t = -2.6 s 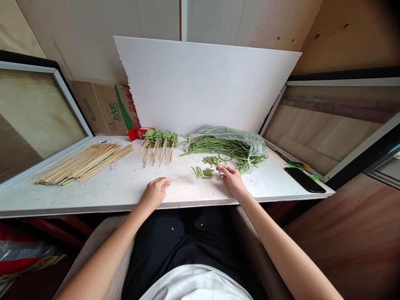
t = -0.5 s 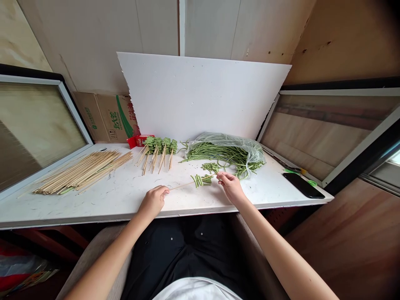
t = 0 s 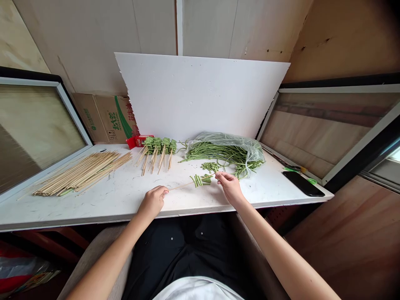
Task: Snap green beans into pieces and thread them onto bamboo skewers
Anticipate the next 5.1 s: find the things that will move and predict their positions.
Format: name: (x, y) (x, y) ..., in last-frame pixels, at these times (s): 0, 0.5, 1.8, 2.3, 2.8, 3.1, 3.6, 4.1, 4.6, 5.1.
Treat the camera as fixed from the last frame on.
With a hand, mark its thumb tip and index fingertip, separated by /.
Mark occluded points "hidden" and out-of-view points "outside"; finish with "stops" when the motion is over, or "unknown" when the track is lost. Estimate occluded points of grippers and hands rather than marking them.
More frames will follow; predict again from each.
short green bean piece: (216, 176) (214, 177) (204, 178) hidden hidden hidden hidden hidden hidden hidden
right hand: (216, 174)/(215, 174) (216, 174)/(215, 176) (206, 179)/(205, 178) (218, 172)/(216, 173) stops

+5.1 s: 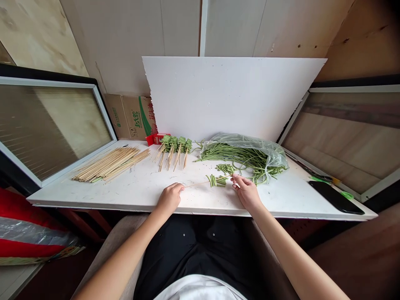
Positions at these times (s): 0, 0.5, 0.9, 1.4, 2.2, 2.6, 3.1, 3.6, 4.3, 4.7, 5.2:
short green bean piece: (233, 178) (230, 180) (230, 180) (228, 181) (218, 178) (215, 172) (215, 175) hidden hidden hidden hidden
right hand: (234, 175)/(232, 178) (233, 176)/(230, 178) (231, 178)/(230, 180) (227, 180)/(226, 183) (224, 182)/(220, 181) (221, 183)/(220, 186) (235, 180)/(233, 177) (238, 177)/(232, 177) stops

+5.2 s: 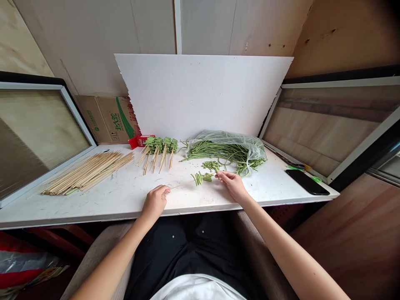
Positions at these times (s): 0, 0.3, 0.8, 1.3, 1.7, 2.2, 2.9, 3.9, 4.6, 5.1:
short green bean piece: (216, 174) (217, 175) (216, 175) (204, 175) (200, 171) (200, 172) hidden hidden hidden hidden
right hand: (219, 173)/(216, 176) (219, 172)/(216, 176) (215, 174)/(214, 179) (209, 174)/(207, 177) (208, 178)/(208, 180) (209, 179)/(207, 181) (220, 170)/(218, 172) (219, 170)/(216, 172) stops

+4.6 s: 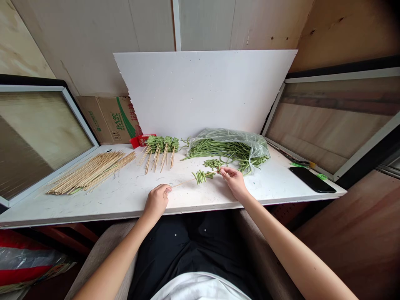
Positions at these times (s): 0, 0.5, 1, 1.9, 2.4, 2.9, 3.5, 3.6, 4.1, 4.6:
short green bean piece: (219, 170) (219, 171) (219, 172) (219, 171) (218, 172) (213, 173) (207, 171) (204, 169) stops
right hand: (220, 170)/(219, 172) (219, 170)/(219, 171) (218, 171)/(218, 171) (221, 169)/(218, 169) (219, 168)/(217, 171) (214, 172)/(214, 176) (215, 170)/(209, 173) (216, 170)/(210, 171) (211, 175)/(209, 177) (210, 175)/(208, 177)

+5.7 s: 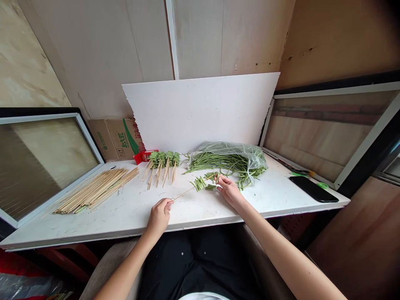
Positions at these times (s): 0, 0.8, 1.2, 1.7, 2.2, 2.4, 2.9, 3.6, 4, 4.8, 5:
short green bean piece: (217, 179) (216, 179) (216, 179) (216, 180) (215, 180) (214, 181) (215, 181) (207, 185) (208, 182) hidden hidden
right hand: (218, 178)/(216, 180) (218, 178)/(215, 177) (218, 177)/(215, 177) (217, 177)/(215, 178) (216, 179)/(214, 179) (216, 180)/(213, 179) (216, 179)/(214, 180) (210, 184)/(210, 188) (213, 181)/(209, 184) (212, 188)/(209, 190) (211, 183)/(211, 185)

